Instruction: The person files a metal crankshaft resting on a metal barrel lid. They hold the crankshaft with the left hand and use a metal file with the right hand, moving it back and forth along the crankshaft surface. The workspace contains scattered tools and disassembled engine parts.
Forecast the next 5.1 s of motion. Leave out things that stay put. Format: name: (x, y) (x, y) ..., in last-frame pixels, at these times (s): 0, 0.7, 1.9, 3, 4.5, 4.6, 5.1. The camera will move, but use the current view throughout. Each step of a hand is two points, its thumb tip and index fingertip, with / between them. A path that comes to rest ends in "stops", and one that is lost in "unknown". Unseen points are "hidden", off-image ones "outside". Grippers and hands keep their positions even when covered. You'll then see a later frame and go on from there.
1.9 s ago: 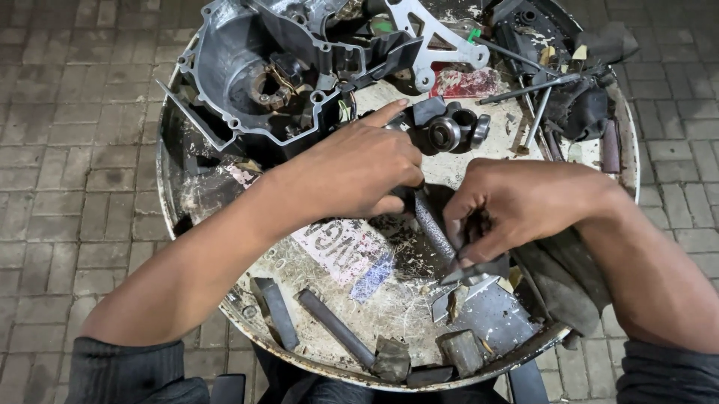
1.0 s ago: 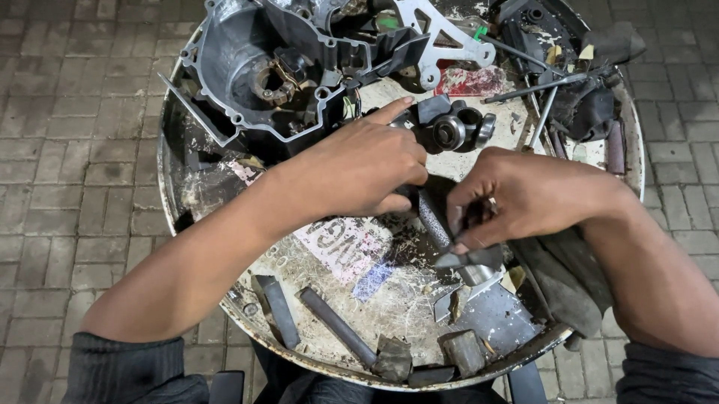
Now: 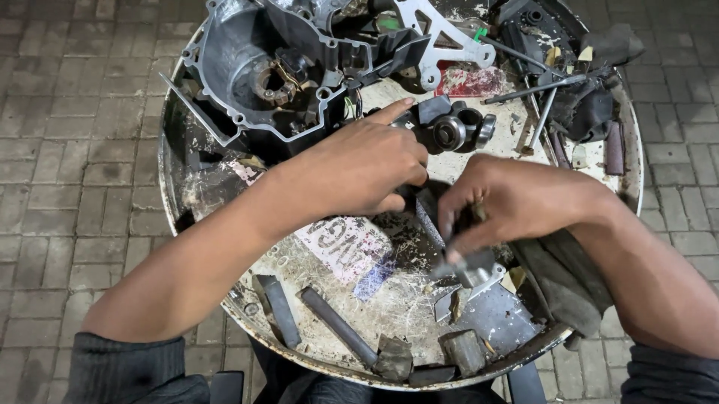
flat metal crank arm with cylindrical end: (430, 227) (429, 226) (431, 220) (423, 222) (421, 225) (420, 225) (420, 237)
small dark piece of sandpaper: (461, 266) (463, 273) (470, 246) (463, 187) (410, 197) (406, 195) (406, 213)
left hand: (404, 216)/(413, 191) (399, 209)/(401, 194) (410, 213)/(419, 188) (379, 180)/(393, 175) (383, 182)/(404, 138) (381, 184)/(403, 139) (375, 187)/(401, 147)
right hand: (452, 269)/(455, 263) (454, 275)/(452, 264) (458, 238)/(470, 242) (458, 188)/(452, 193) (406, 218)/(395, 199) (405, 210)/(393, 197) (402, 232)/(399, 222)

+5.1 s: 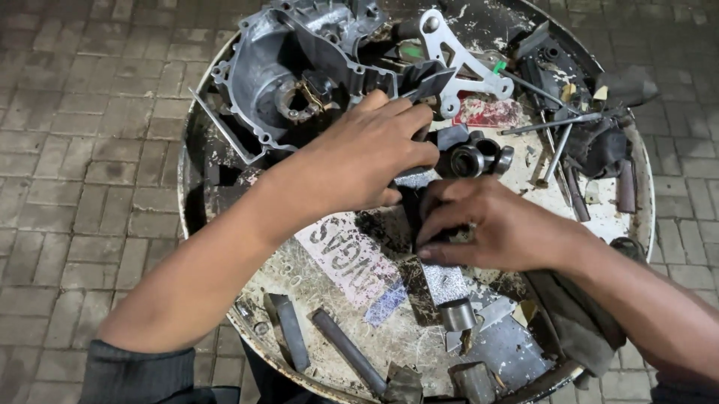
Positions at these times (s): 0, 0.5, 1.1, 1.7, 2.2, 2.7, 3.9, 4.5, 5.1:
flat metal crank arm with cylindrical end: (436, 265) (437, 273) (433, 248) stops
small dark piece of sandpaper: (425, 240) (419, 240) (425, 205) (423, 205) (422, 209) (433, 242) (426, 226) (420, 201) (427, 241)
left hand: (393, 211)/(422, 174) (391, 205)/(423, 170) (392, 197)/(418, 172) (387, 192)/(429, 170) (387, 193)/(419, 176) (388, 197)/(424, 173) (397, 203)/(426, 172) (391, 198)/(427, 171) (389, 192)/(423, 175)
right hand: (420, 259)/(417, 248) (421, 268)/(410, 247) (430, 224)/(422, 207) (468, 254)/(444, 242) (478, 266)/(419, 211) (477, 254)/(434, 247) (480, 215)/(434, 231) (485, 211)/(465, 246) (449, 247)/(429, 248)

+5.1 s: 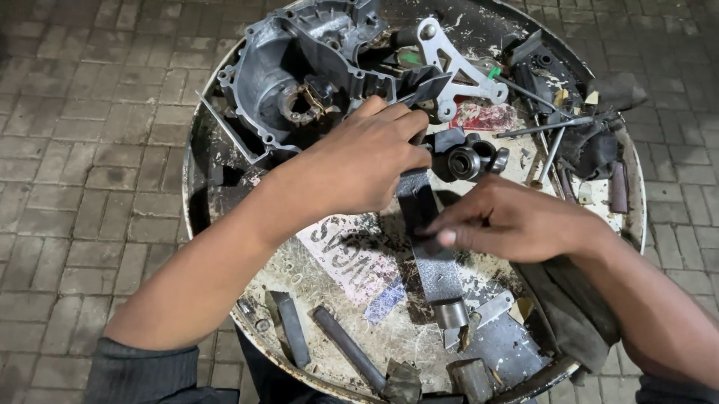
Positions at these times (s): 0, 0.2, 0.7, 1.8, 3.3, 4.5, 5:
small dark piece of sandpaper: (425, 239) (416, 199) (411, 231) (417, 250) (431, 254) (434, 265) (417, 206)
right hand: (446, 244)/(427, 247) (443, 225)/(447, 240) (456, 259)/(429, 262) (460, 272)/(417, 263) (445, 269)/(417, 259) (473, 296)/(439, 286) (456, 266)/(437, 249)

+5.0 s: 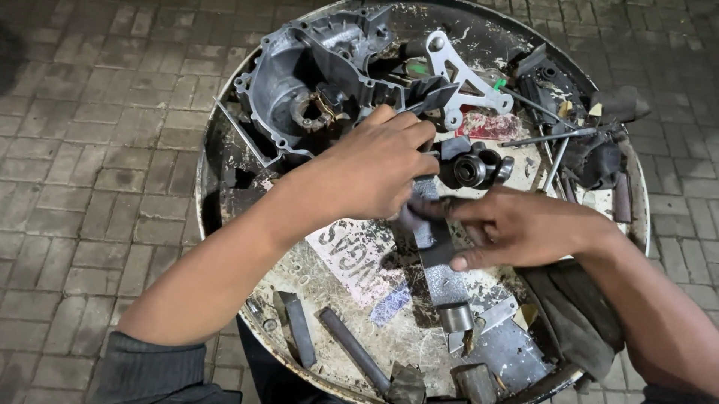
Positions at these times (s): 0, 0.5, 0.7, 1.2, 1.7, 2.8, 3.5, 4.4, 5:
small dark piece of sandpaper: (424, 212) (426, 210) (435, 274) (427, 233) (423, 208) (439, 279) (426, 210) (420, 228) (426, 239)
right hand: (462, 270)/(442, 254) (464, 274)/(428, 230) (487, 306)/(434, 282) (474, 279)/(433, 253) (458, 279)/(418, 209) (483, 308)/(436, 296) (462, 277)/(419, 218) (467, 281)/(422, 239) (474, 279)/(430, 256)

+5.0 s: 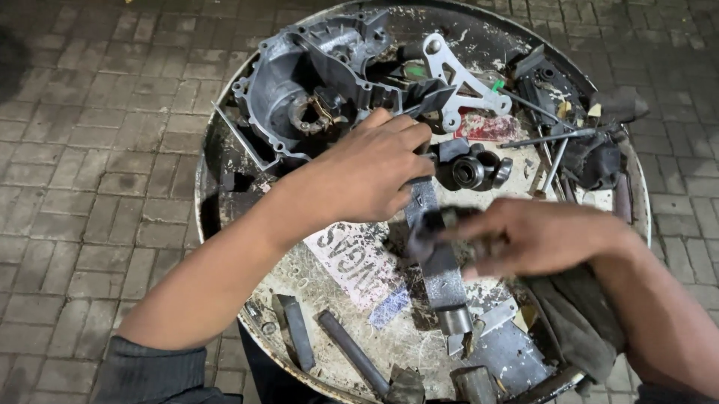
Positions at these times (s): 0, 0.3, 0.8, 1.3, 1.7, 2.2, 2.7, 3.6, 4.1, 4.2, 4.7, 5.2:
small dark piece of sandpaper: (424, 241) (428, 233) (415, 268) (433, 217) (431, 231) (435, 224) (415, 256) (418, 251) (436, 211) (425, 237) (438, 207) (415, 232)
right hand: (472, 281)/(428, 258) (471, 283)/(428, 260) (466, 320)/(405, 276) (484, 260)/(443, 226) (477, 284)/(433, 253) (485, 270)/(435, 244) (468, 308)/(407, 263) (463, 305)/(407, 258) (486, 259)/(477, 250) (469, 294)/(424, 256) (480, 261)/(442, 230) (461, 307)/(415, 246)

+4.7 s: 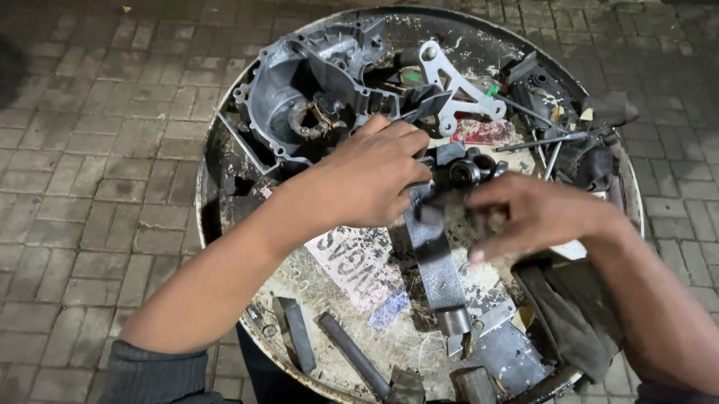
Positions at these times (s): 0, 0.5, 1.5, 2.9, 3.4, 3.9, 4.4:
small dark piece of sandpaper: (436, 210) (415, 235) (418, 230) (426, 205) (421, 274) (433, 209) (420, 278)
left hand: (403, 209)/(423, 187) (402, 208)/(425, 184) (388, 203)/(425, 182) (395, 208)/(425, 183) (391, 204)/(430, 180) stops
right hand: (478, 261)/(441, 233) (460, 307)/(415, 249) (461, 301)/(422, 259) (469, 261)/(430, 209) (486, 329)/(414, 278) (483, 270)/(431, 214) (494, 339)/(409, 283)

